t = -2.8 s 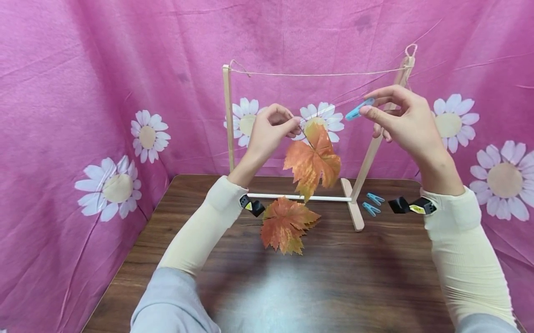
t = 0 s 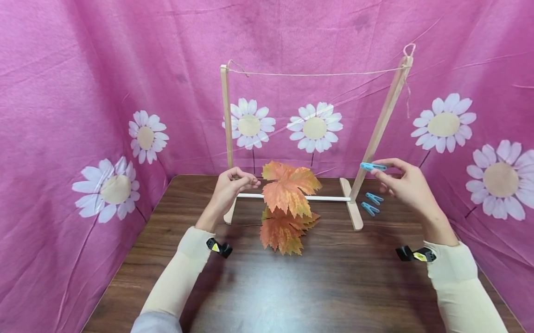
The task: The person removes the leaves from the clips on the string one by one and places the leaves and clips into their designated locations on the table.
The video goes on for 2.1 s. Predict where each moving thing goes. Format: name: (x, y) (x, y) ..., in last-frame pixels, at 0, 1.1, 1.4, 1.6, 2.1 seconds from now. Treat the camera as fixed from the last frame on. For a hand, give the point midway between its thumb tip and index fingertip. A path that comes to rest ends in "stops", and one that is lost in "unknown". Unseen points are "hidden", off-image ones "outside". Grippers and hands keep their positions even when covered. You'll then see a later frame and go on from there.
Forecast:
orange artificial maple leaf: (290, 187) (283, 206) (283, 209) (284, 211) (285, 215)
light blue clothespin: (373, 166) (384, 192) (386, 200) (387, 203) (387, 208)
left hand: (253, 178) (252, 199) (253, 202) (255, 203) (257, 207)
right hand: (383, 169) (394, 193) (398, 201) (398, 204) (398, 209)

